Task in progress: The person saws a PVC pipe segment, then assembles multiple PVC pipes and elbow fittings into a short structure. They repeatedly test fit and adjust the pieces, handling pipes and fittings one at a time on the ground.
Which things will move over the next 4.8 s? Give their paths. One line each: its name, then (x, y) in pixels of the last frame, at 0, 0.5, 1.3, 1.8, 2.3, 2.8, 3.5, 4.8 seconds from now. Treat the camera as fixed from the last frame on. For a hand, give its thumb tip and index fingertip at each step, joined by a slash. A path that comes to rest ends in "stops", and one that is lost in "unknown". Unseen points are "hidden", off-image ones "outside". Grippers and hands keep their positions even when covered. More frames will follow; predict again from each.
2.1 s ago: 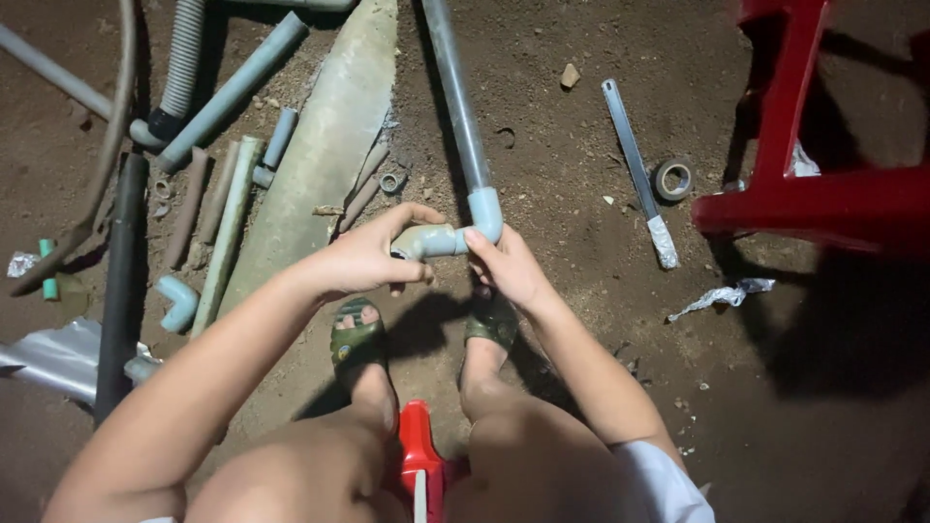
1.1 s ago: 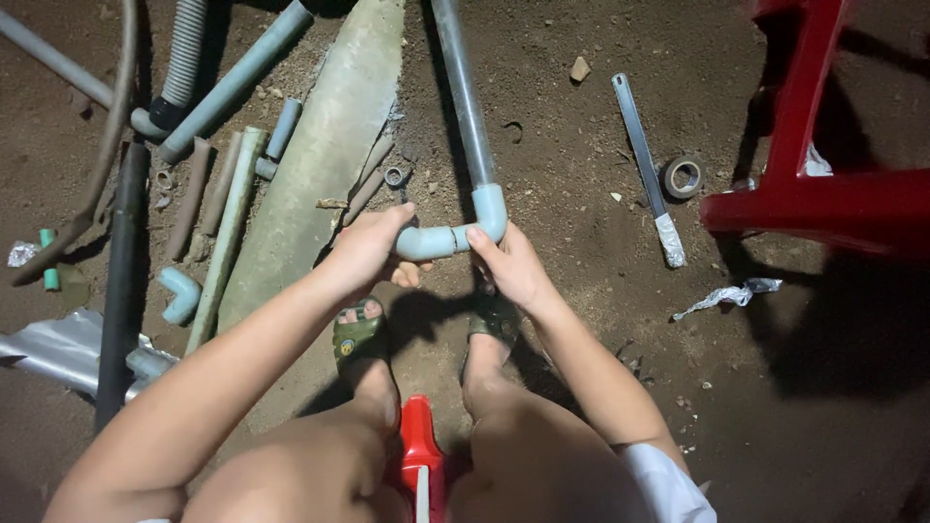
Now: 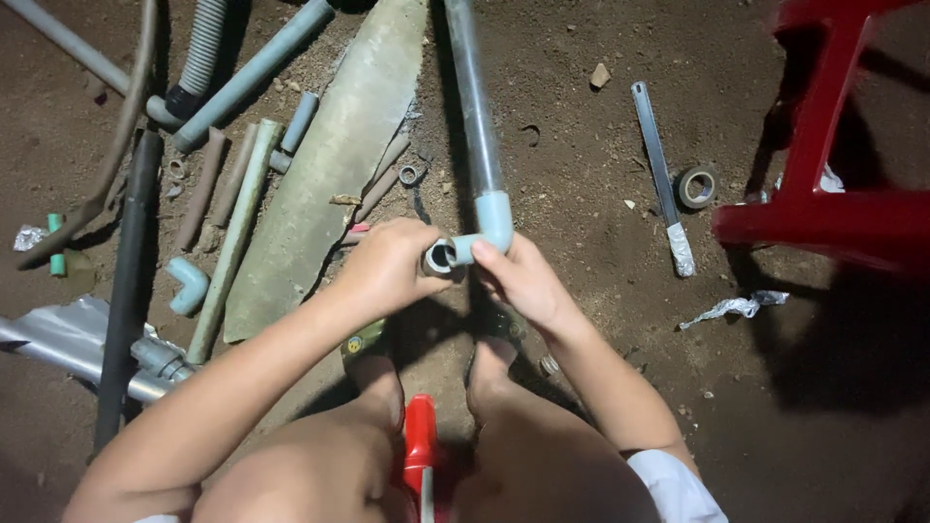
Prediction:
beige-gray PVC elbow fitting: (439, 257) (420, 263) (419, 259) (419, 249) (434, 259) hidden hidden (439, 256)
left hand: (444, 288)/(436, 252) (443, 298)/(414, 272) (448, 287)/(409, 267) (448, 258)/(418, 263) (436, 228)/(416, 275) (447, 251)/(427, 252) (445, 273)/(451, 224) (443, 276)/(446, 230)

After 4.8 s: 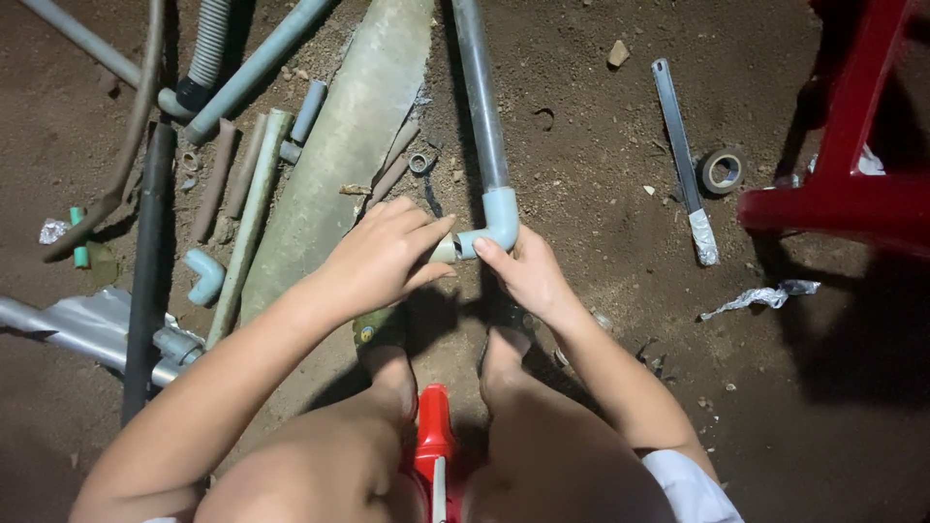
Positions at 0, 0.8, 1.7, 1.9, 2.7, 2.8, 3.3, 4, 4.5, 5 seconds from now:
long gray pipe with blue elbow: (485, 116) (486, 115) (457, 93) (453, 77) (472, 78) stops
beige-gray PVC elbow fitting: (442, 250) hidden hidden hidden (460, 210) (474, 200) (511, 206) (506, 220) (519, 239) (528, 230)
black pipe: (148, 273) (148, 273) (148, 273) (148, 273) (148, 273) (148, 273) (141, 360) (233, 312) (256, 306) (262, 294)
left hand: (446, 270)/(449, 223) (460, 272)/(461, 217) (460, 247)/(451, 235) (463, 250)/(458, 239) (457, 171)/(456, 166) (483, 185)/(475, 168) (178, 264)/(166, 252) (260, 322)/(258, 278) (255, 325)/(260, 278) (248, 312)/(256, 266)
right hand: (472, 244)/(485, 247) (477, 241)/(489, 244) (473, 246)/(479, 252) (479, 239)/(486, 257) (456, 247)/(471, 175) (468, 230)/(468, 187) (522, 210)/(500, 202) (498, 242)/(498, 202) (498, 272)/(499, 218) (509, 258)/(502, 211)

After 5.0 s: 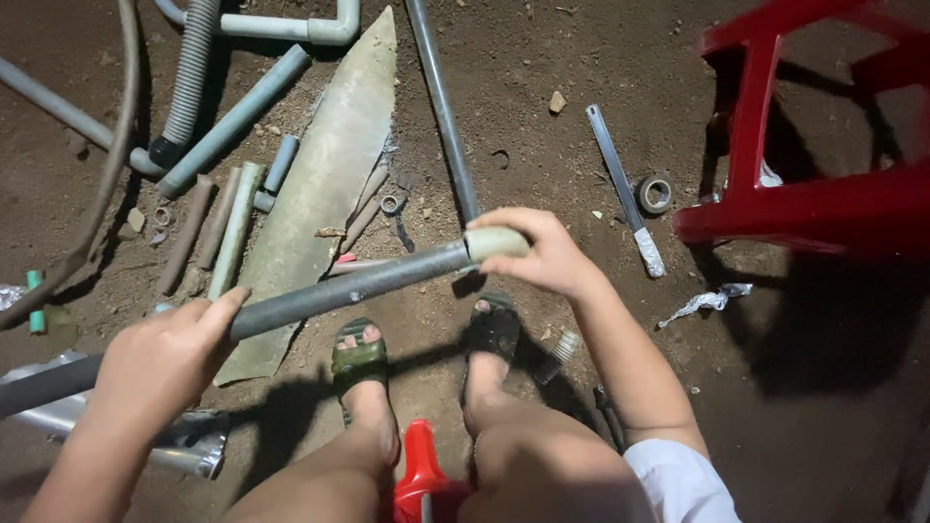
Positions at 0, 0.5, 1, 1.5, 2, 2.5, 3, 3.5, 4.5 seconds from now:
beige-gray PVC elbow fitting: (496, 243) (520, 191) (522, 191) (503, 203) (522, 217) (505, 221) (509, 216) (511, 208) (798, 266)
black pipe: (235, 323) (256, 310) (257, 311) (154, 353) (22, 360) outside outside stops
blue-gray straight PVC pipe: (234, 121) (234, 121) (234, 121) (234, 121) (234, 121) (234, 121) (234, 121) (238, 96) hidden
left hand: (224, 339)/(233, 292) (253, 323)/(261, 275) (266, 328)/(273, 275) (279, 326)/(287, 289) (194, 286)/(168, 276) (215, 236)/(206, 254) (245, 186)/(225, 174) (258, 106)/(244, 70) (66, 254)/(76, 285)
right hand: (480, 269)/(471, 227) (538, 190)/(506, 164) (529, 204)/(507, 172) (512, 213)/(500, 193) (540, 218)/(512, 201) (522, 218)/(493, 207) (528, 212)/(497, 201) (525, 207)/(496, 199) (878, 300)/(880, 156)

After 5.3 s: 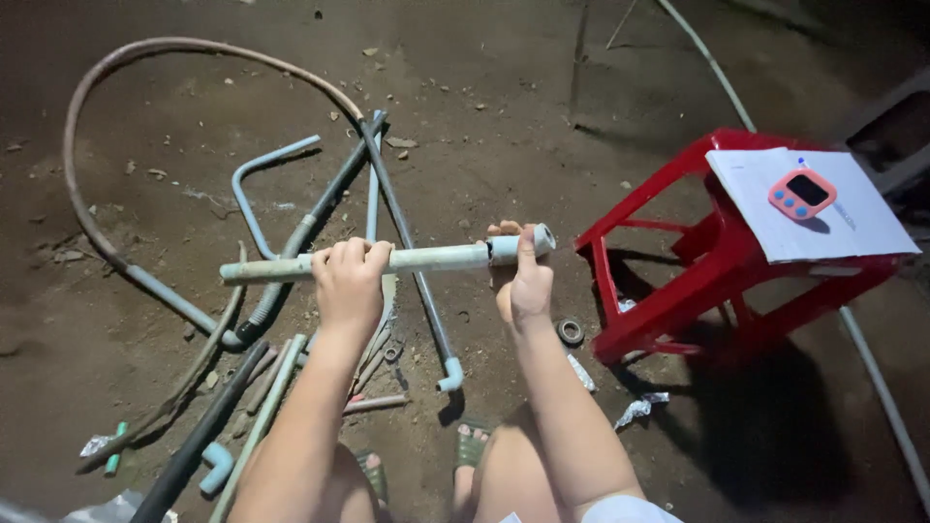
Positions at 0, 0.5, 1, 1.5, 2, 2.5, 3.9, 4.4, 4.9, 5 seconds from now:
beige-gray PVC elbow fitting: (522, 245) (520, 242) (519, 243) (496, 260) (485, 270) (475, 277) hidden hidden (479, 315) (467, 314)
blue-gray straight PVC pipe: (356, 263) (351, 265) (341, 262) (333, 263) (332, 265) (342, 265) (273, 446) (259, 433) stops
valve with yellow handle: (0, 511) (0, 511) (0, 511) (0, 511) (0, 511) (0, 511) (0, 511) (0, 511) outside outside
left hand: (380, 253)/(387, 252) (377, 254)/(382, 252) (360, 258)/(372, 249) (360, 254)/(373, 249) (367, 259)/(377, 260) (379, 261)/(386, 267) (267, 432)/(271, 426) (233, 463)/(224, 462) outside outside
right hand: (533, 230)/(529, 227) (508, 232)/(520, 227) (490, 239)/(510, 231) (478, 285)/(476, 246) (482, 300)/(469, 266) (490, 310)/(475, 273) unknown

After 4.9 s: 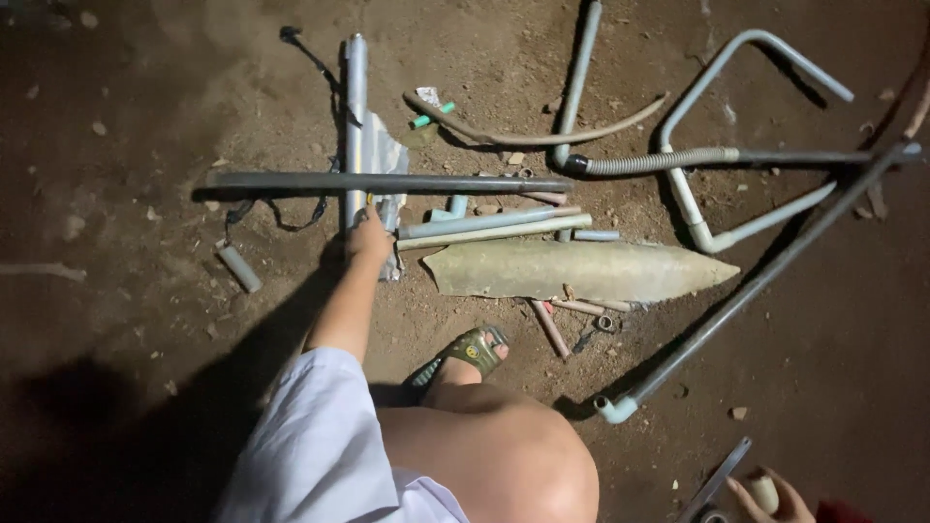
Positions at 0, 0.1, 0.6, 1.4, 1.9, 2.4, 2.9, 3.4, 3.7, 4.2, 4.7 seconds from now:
long gray pipe with blue elbow: (763, 282) (763, 282) (763, 282) (724, 342) (753, 386) (751, 373) (752, 382) (753, 380) (748, 386) (748, 376) (761, 370)
beige-gray PVC elbow fitting: (761, 494) (755, 475) (716, 499) outside stops
valve with yellow handle: (369, 222) (379, 214) (514, 253) (588, 328) (660, 390) (744, 445) (769, 456) (769, 452) (726, 433) (745, 368) (772, 381)
left hand: (389, 237)/(370, 203) (392, 237)/(379, 208) (484, 262)/(483, 247) (536, 344)/(553, 319) (583, 383)/(633, 360) (644, 404)/(697, 406) (653, 401)/(709, 408) (663, 407)/(704, 419) (630, 408)/(684, 394) (686, 350)/(694, 350) (682, 361)/(703, 339)
right hand: (733, 483)/(757, 475) (721, 475)/(749, 464) (666, 500)/(680, 499) (627, 428)/(607, 431) (686, 456)/(674, 453) (679, 452)/(676, 448) (676, 452)/(671, 453) (672, 448)/(666, 450) (660, 449)/(658, 451) (676, 444)/(648, 437) (686, 429)/(659, 429)

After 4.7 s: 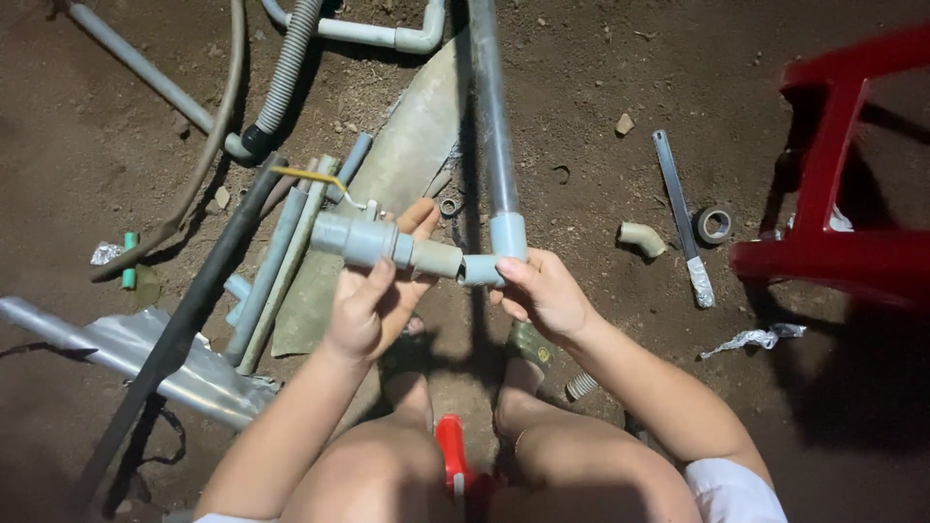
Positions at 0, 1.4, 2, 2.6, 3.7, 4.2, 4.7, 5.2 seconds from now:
long gray pipe with blue elbow: (496, 131) (548, 129) stops
beige-gray PVC elbow fitting: (642, 237) (621, 226) (532, 263) (527, 264) (538, 286) stops
valve with yellow handle: (378, 244) (425, 242) (425, 248) (428, 253) (361, 236) (365, 238) (373, 227) (378, 229)
left hand: (387, 261)/(396, 205) (438, 256)/(430, 227) (444, 269)/(430, 226) (450, 277)/(432, 230) (376, 229)/(354, 238) (374, 231)/(367, 230) (383, 227)/(378, 228) (389, 230)/(383, 230)
right hand: (501, 258)/(497, 275) (617, 246)/(630, 209) (514, 283)/(515, 237) (509, 279)/(510, 239) (640, 230)/(643, 224) (644, 473)/(598, 457) (632, 412)/(561, 426) (566, 403)/(516, 421)

